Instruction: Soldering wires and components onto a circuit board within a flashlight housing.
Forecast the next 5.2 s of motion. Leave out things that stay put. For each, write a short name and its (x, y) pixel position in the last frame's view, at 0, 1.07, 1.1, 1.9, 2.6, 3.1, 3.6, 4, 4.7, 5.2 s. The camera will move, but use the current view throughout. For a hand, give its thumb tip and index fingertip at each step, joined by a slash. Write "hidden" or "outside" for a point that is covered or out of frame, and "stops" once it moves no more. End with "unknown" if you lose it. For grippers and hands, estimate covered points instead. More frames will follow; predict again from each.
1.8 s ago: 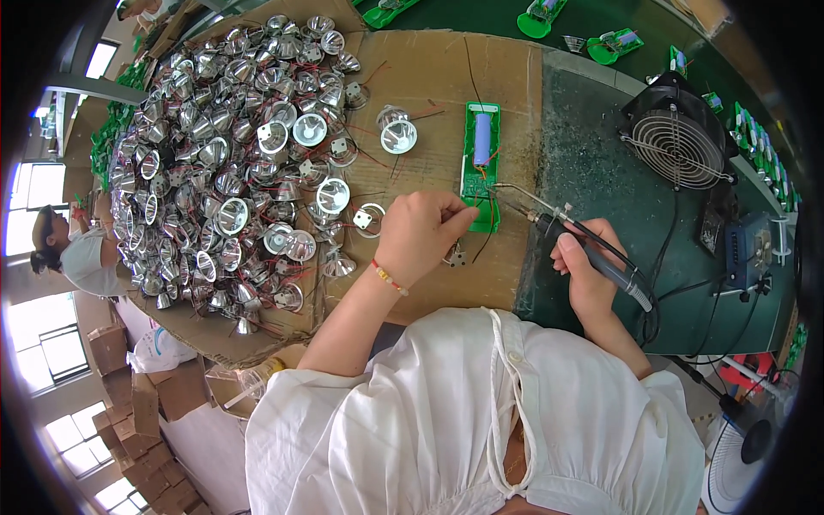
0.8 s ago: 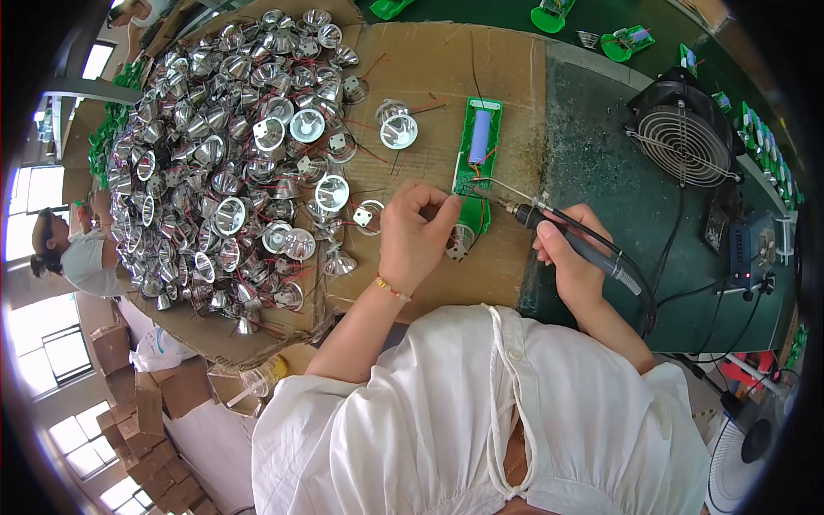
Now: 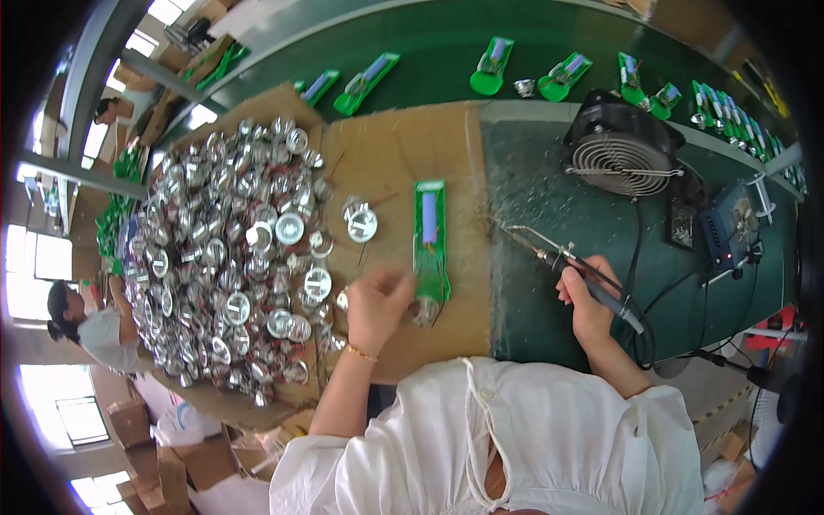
soldering iron: (586, 281) (581, 275) (582, 275) (595, 284) (555, 308) (560, 303) (568, 302) (566, 304) (555, 301) (556, 298)
green flashlight housing with battery: (430, 241) (465, 67) stops
green flashlight housing with battery: (366, 82) (462, 210) (463, 230) stops
silver reflector with wires: (424, 310) (452, 96) stops
silver reflector with wires: (362, 224) (362, 224) (362, 224) (398, 245) hidden hidden hidden hidden hidden hidden
left hand: (410, 274)/(408, 282) (438, 235)/(426, 233) (439, 246)/(426, 237) (382, 219)/(383, 219) (441, 277)/(436, 275) (453, 274)/(445, 277) (453, 272)/(444, 276) stops
right hand: (566, 267)/(568, 265) (558, 269)/(565, 270) (560, 268)/(566, 269) (570, 265)/(574, 265) (526, 299)/(535, 291) (531, 292)/(538, 285) (545, 290)/(549, 285) (542, 292)/(547, 287) (528, 289)/(534, 284) (529, 284)/(534, 281)

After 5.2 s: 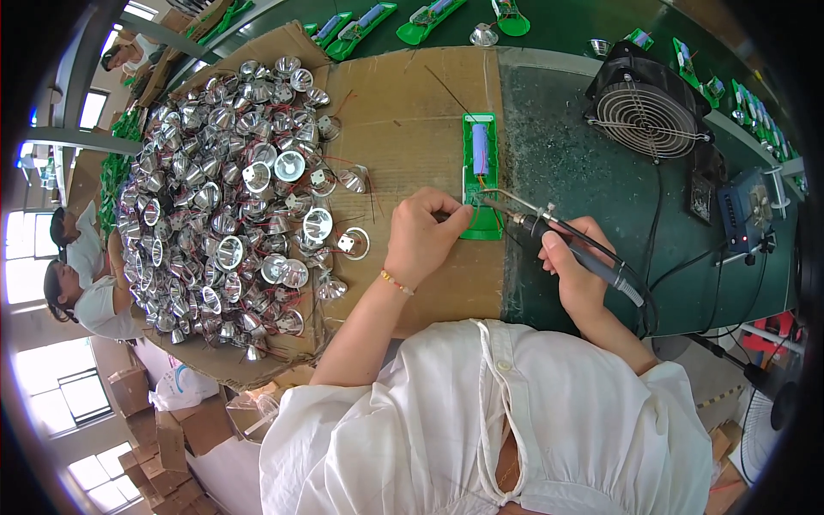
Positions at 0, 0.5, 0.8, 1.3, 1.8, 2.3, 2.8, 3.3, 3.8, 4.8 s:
soldering iron: (577, 250) (595, 251) (620, 245) (597, 240) (596, 228) (616, 229) (625, 240) (607, 252) (601, 267) (576, 267)
green flashlight housing with battery: (482, 175) (482, 175) (478, 176) (533, 7) stops
green flashlight housing with battery: (429, 18) (429, 18) (429, 18) (429, 18) (441, 70) (466, 190) stops
silver reflector with wires: hidden hidden (446, 270) (526, 36) stops
silver reflector with wires: (355, 179) (355, 179) (355, 179) (355, 179) (355, 179) (355, 179) (355, 179) (355, 179) (414, 273) hidden
left hand: (466, 210)/(456, 215) (465, 209)/(455, 214) (462, 214)/(453, 222) (513, 18)/outside (446, 112)/(433, 90) (388, 222)/(386, 207) (387, 220)/(377, 219) (355, 210)/(353, 201) (432, 223)/(428, 222) (457, 223)/(449, 227)
right hand: (549, 232)/(554, 230) (575, 230)/(576, 226) (600, 222)/(601, 220) (582, 225)/(586, 226) (582, 221)/(586, 222) (599, 210)/(598, 209) (607, 216)/(606, 217) (590, 231)/(591, 228) (574, 248)/(577, 241) (555, 253)/(560, 247)

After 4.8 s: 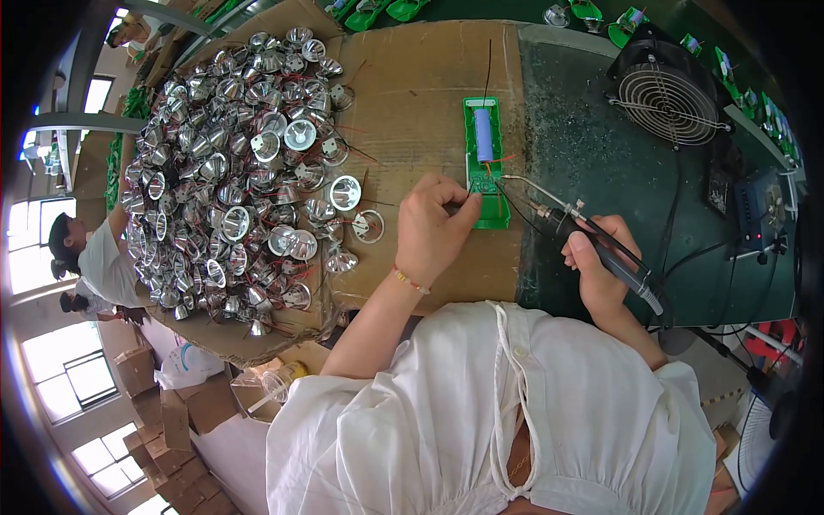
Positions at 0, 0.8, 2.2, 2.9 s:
soldering iron: (595, 248) (590, 242) (620, 243) (603, 234)
green flashlight housing with battery: (485, 162) (485, 162) (453, 166) (515, 12)
silver reflector with wires: hidden (454, 247) (412, 246) (473, 42)
left hand: (474, 197)/(466, 202) (473, 197)/(466, 202) (438, 193)/(431, 200) outside
right hand: (574, 232)/(580, 227) (561, 226)/(567, 222) (595, 209)/(598, 210) (583, 212)/(584, 207)

